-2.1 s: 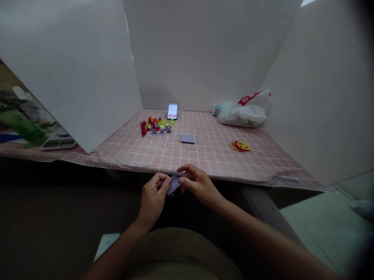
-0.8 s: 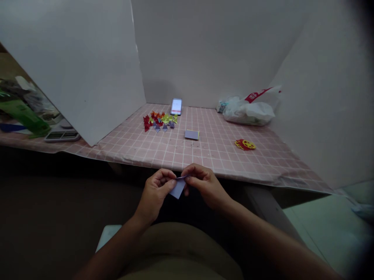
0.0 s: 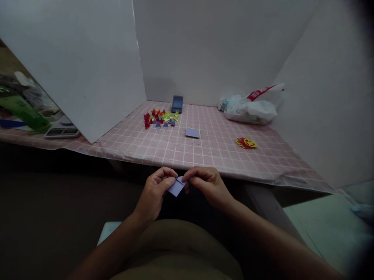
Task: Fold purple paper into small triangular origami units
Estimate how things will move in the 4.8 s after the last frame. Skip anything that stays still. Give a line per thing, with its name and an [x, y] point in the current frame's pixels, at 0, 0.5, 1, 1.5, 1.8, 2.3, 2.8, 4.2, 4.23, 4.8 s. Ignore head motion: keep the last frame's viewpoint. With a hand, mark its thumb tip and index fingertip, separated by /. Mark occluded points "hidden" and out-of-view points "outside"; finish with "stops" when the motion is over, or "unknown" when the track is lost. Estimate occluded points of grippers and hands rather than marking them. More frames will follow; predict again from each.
left hand: [177, 178]/[176, 178] [180, 176]/[179, 181] [178, 176]/[177, 182] [179, 177]/[176, 183] [180, 178]/[177, 186] [181, 179]/[177, 188] [182, 181]/[178, 191] [181, 182]/[180, 185] [181, 182]/[180, 184] [179, 182]/[177, 183]
right hand: [188, 180]/[183, 181] [187, 179]/[182, 182] [186, 180]/[181, 182] [185, 175]/[182, 178] [180, 178]/[185, 188] [180, 179]/[187, 190] [180, 178]/[190, 190] [179, 180]/[181, 180] stops

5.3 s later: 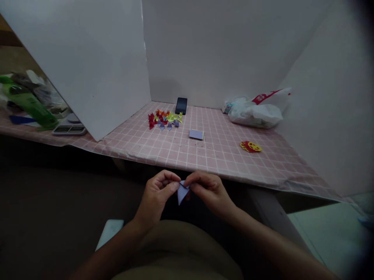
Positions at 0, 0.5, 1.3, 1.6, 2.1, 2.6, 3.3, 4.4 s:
folded purple origami paper: [182, 191] [181, 189] [181, 187] [180, 186] [181, 184] [179, 185] [181, 186] [180, 181]
right hand: [188, 184]/[185, 187] [188, 182]/[184, 188] [183, 180]/[186, 188] [184, 181]/[186, 186] [184, 181]/[186, 185] [184, 183]/[187, 186] [184, 181]/[186, 187] [187, 176]/[185, 178]

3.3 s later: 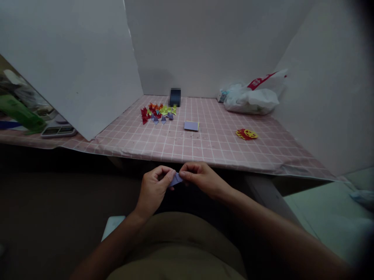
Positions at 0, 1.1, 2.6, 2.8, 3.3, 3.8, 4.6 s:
left hand: [176, 171]/[176, 176] [168, 176]/[171, 179] [175, 174]/[173, 174] stops
right hand: [178, 173]/[181, 180] [181, 169]/[179, 171] [184, 175]/[180, 176] [183, 176]/[180, 177] [182, 175]/[181, 172] [184, 174]/[184, 172] [183, 174]/[181, 176]

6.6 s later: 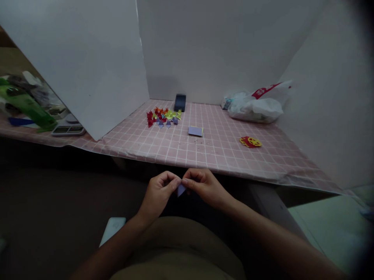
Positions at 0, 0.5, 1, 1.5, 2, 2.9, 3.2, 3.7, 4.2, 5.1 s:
folded purple origami paper: [181, 188] [180, 183] [185, 186] [181, 178] [183, 179] [187, 174] [187, 175] [190, 181] [184, 191] [185, 191]
right hand: [181, 180]/[184, 187] [180, 180]/[184, 185] [183, 173]/[188, 184] [183, 179]/[183, 182] [183, 182]/[185, 184] [191, 179]/[190, 183] [193, 179]/[192, 182] [196, 180]/[191, 182] [188, 191]/[182, 193] [192, 185]/[185, 182]

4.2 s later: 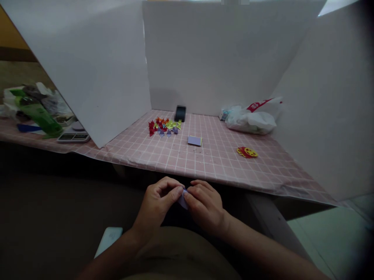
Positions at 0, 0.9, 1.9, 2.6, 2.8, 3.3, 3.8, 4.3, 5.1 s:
folded purple origami paper: [183, 198] [184, 198] [182, 186] [184, 181] [183, 182] [183, 183] [181, 187] [183, 193] [177, 194]
right hand: [187, 199]/[181, 201] [191, 193]/[185, 190] [186, 181]/[187, 178] [183, 188]/[184, 190] [184, 189]/[184, 190] [185, 188]/[187, 190] [184, 187]/[186, 192] [186, 186]/[185, 194] [180, 192]/[182, 198]

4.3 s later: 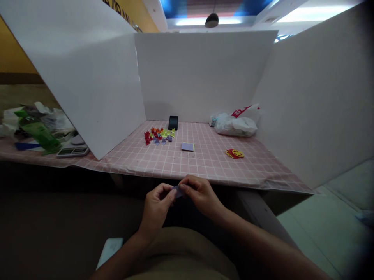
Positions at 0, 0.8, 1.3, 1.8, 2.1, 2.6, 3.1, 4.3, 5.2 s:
folded purple origami paper: [178, 191] [173, 193] [173, 199] [174, 191] [174, 188] [178, 193] [176, 190] [176, 190] [172, 188]
left hand: [178, 190]/[177, 194] [175, 189]/[175, 193] [175, 189]/[174, 196] [177, 190]/[177, 197] [180, 192]/[178, 197] [181, 193]/[178, 202] [175, 189]/[175, 199] [174, 188]/[174, 196] [173, 189]/[172, 193]
right hand: [180, 185]/[180, 192] [176, 191]/[178, 196] [173, 193]/[179, 201] [176, 187]/[179, 195] [177, 187]/[181, 194] [180, 185]/[182, 196] [177, 187]/[178, 193] [178, 183]/[179, 194] [177, 185]/[177, 190]

